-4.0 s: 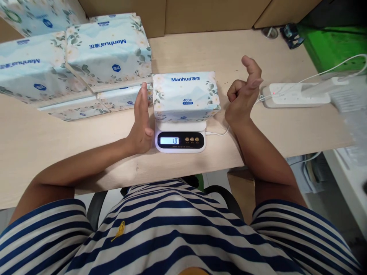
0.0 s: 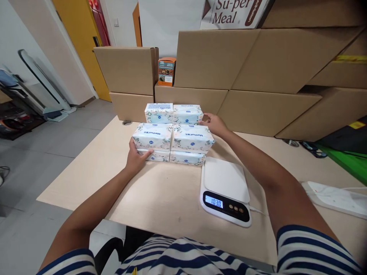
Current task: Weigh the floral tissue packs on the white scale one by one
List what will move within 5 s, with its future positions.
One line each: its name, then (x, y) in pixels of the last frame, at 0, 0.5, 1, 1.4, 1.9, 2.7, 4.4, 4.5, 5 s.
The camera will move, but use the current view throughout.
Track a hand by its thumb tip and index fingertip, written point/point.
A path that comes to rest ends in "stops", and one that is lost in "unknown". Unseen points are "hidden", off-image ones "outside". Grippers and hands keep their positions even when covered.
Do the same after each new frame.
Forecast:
floral tissue pack: (193, 137) (193, 137) (193, 137) (193, 137) (193, 137) (193, 137) (244, 164) (237, 164) (239, 167)
floral tissue pack: (153, 136) (153, 136) (153, 136) (153, 136) (153, 136) (157, 133) (159, 116) stops
left hand: (152, 151)/(135, 136) (151, 150)/(137, 136) (154, 149)/(139, 138) (157, 148)/(141, 134) (157, 148)/(142, 135) (163, 148)/(167, 118) unknown
right hand: (197, 123)/(201, 120) (270, 164)/(269, 169) unknown

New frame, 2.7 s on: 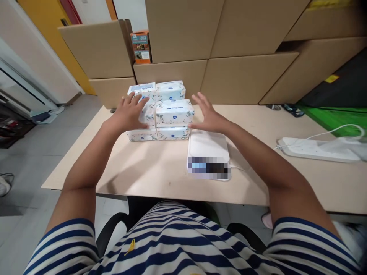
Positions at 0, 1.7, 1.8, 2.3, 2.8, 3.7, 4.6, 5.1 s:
floral tissue pack: (174, 112) (220, 129) (215, 131) (217, 133) (218, 132) (219, 132) (217, 134) (224, 128)
floral tissue pack: (140, 115) (142, 100) stops
right hand: (187, 128)/(189, 97) (261, 126)/(250, 99) (258, 123)/(245, 102) (264, 128)/(244, 111) (263, 132)/(249, 112) (261, 132)/(250, 110) (241, 139)/(245, 117) (215, 152)/(272, 117)

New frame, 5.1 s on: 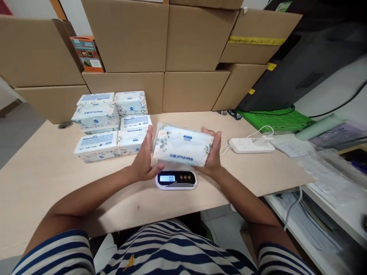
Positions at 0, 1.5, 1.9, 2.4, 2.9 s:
floral tissue pack: (183, 145) (177, 114) stops
floral tissue pack: (97, 146) (101, 150) (105, 149) (92, 153) (172, 133)
left hand: (164, 169)/(149, 137) (101, 155)/(76, 136) (98, 161)/(82, 139) (88, 171)/(68, 144) (164, 154)/(140, 115)
right hand: (181, 166)/(219, 131) (138, 146)/(135, 132) (112, 158)/(109, 131) (96, 163)/(103, 131) (188, 139)/(187, 110)

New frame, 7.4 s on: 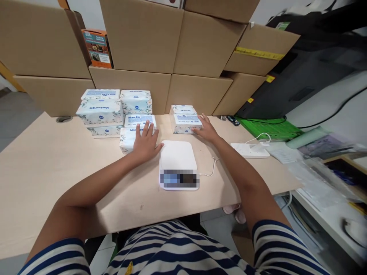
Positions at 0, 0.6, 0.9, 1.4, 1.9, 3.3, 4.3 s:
floral tissue pack: (132, 140) (139, 146) (138, 146) (143, 145) (141, 148) (182, 145) (182, 145)
left hand: (163, 142)/(158, 130) (148, 153)/(147, 123) (150, 151)/(146, 126) (155, 147)/(151, 124) (154, 153)/(147, 129) (143, 138)/(143, 123) (154, 148)/(156, 128)
right hand: (189, 129)/(197, 117) (196, 134)/(201, 120) (206, 136)/(217, 121) (208, 136)/(233, 118) (206, 136)/(234, 120) (209, 136)/(215, 121) (213, 139)/(206, 126)

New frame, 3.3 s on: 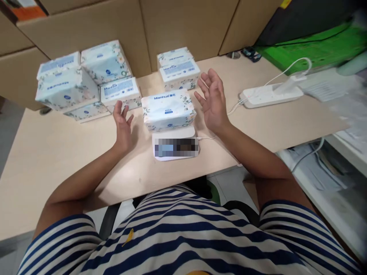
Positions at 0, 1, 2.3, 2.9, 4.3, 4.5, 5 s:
floral tissue pack: (169, 111) (169, 111) (173, 47) (178, 56) (178, 60) stops
floral tissue pack: (121, 93) (121, 93) (121, 93) (121, 93) (121, 93) (121, 93) (127, 106)
left hand: (115, 115)/(116, 95) (131, 124)/(133, 98) (163, 57)/(146, 26) (166, 74)/(161, 59) (154, 44)/(142, 22) (146, 93)/(137, 74) (134, 117)/(123, 98)
right hand: (203, 91)/(210, 65) (208, 93)/(199, 76) (177, 62)/(189, 8) (187, 66)/(188, 48) (216, 20)/(218, 10) (252, 1)/outside (252, 11)/outside

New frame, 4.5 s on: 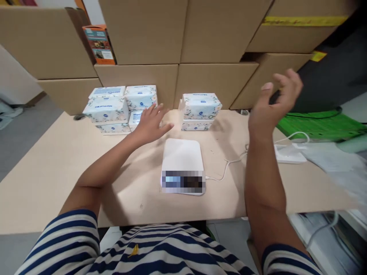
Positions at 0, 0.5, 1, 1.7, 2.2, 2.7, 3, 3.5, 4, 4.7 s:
floral tissue pack: (136, 120) (150, 129) (147, 133) (189, 145) (189, 145) (192, 146) (193, 146) (193, 146) (193, 146) (190, 148)
left hand: (171, 125)/(168, 109) (153, 139)/(149, 122) (147, 142)/(140, 123) (180, 161)/(184, 120) (152, 138)/(160, 129) (178, 165)/(173, 135) (174, 168)/(173, 135) (174, 167)/(174, 136) (172, 161)/(170, 132) unknown
right hand: (267, 87)/(268, 76) (266, 91)/(275, 76) (280, 84)/(287, 72) (221, 136)/(207, 135) (233, 145)/(219, 124) (202, 161)/(206, 129) (242, 148)/(214, 126) (235, 144)/(217, 124) (251, 142)/(229, 122) (197, 169)/(214, 128)

